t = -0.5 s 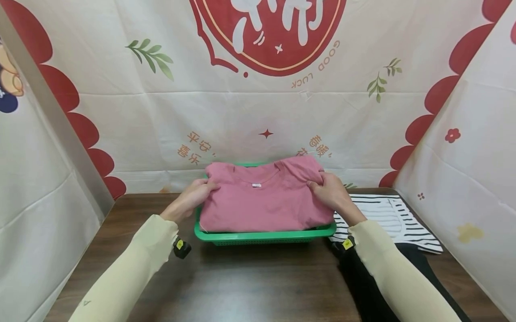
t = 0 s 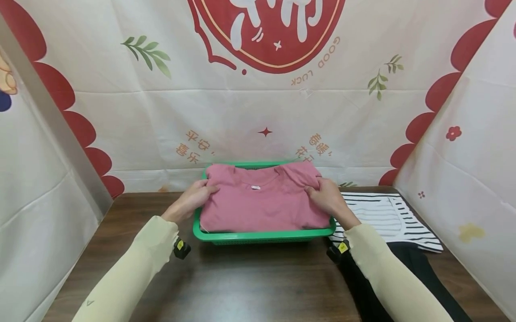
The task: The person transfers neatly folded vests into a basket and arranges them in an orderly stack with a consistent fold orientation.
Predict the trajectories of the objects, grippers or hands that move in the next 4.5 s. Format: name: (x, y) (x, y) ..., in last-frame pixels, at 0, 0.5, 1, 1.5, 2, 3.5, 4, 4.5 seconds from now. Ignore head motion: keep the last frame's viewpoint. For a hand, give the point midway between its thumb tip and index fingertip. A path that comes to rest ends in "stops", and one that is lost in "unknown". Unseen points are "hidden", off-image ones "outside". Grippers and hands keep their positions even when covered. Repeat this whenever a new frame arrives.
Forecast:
left hand: (228, 187) (228, 188) (228, 188) (228, 188) (228, 192) (229, 199) (227, 202) (226, 203)

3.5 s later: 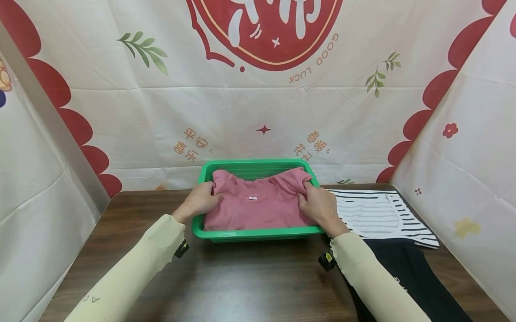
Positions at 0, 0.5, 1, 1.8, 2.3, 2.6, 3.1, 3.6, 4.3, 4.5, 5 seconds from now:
left hand: (228, 197) (226, 200) (224, 201) (221, 213) (221, 214) (226, 211) (245, 211) (259, 217) (289, 234) (298, 241) (313, 260)
right hand: (310, 191) (311, 190) (311, 182) (310, 196) (311, 197) (311, 197) (312, 194) (316, 195) (347, 200) (358, 206) (381, 224)

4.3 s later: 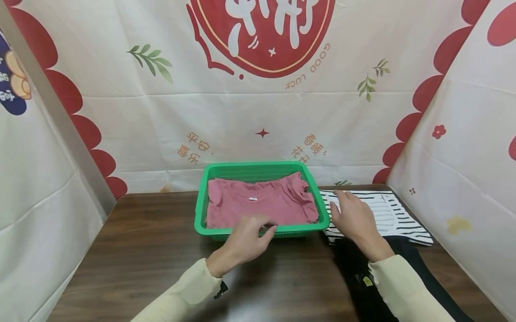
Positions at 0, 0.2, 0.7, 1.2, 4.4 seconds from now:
left hand: (286, 230) (295, 236) (310, 255) (317, 259) (368, 279)
right hand: (342, 198) (353, 203) (375, 221) (392, 231) (427, 272)

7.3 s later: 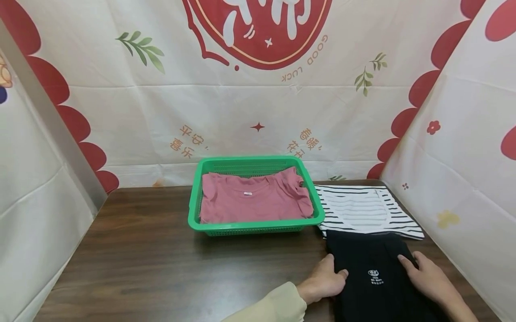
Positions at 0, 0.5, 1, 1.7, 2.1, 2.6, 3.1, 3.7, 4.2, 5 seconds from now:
left hand: (348, 263) (349, 259) (349, 252) (346, 244) (345, 240) (345, 237) (345, 235) (340, 230) (340, 232) (331, 223)
right hand: (412, 257) (416, 257) (416, 251) (415, 246) (414, 243) (413, 240) (412, 240) (404, 235) (401, 233) (391, 227)

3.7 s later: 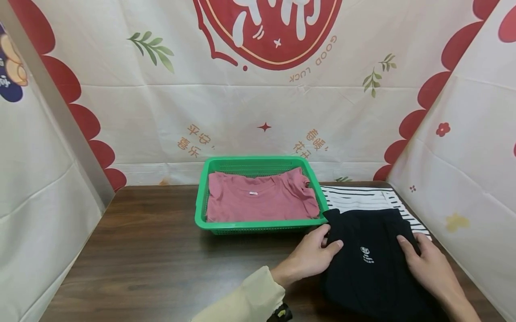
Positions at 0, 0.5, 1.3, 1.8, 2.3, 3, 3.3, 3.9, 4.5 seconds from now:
left hand: (347, 231) (347, 233) (338, 224) (330, 219) (320, 215) (298, 210) (290, 208) (280, 206) (270, 200)
right hand: (412, 238) (408, 235) (398, 229) (394, 226) (386, 222) (365, 216) (359, 214) (347, 210) (333, 205)

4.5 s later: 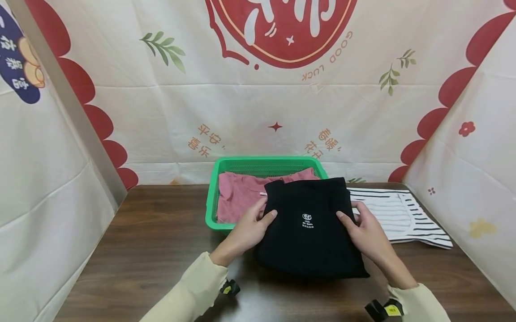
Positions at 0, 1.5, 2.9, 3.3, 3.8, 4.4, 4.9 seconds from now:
left hand: (281, 202) (258, 193) (256, 184) (256, 182) (254, 181) (252, 180) (250, 180)
right hand: (347, 208) (328, 197) (317, 185) (315, 182) (314, 180) stops

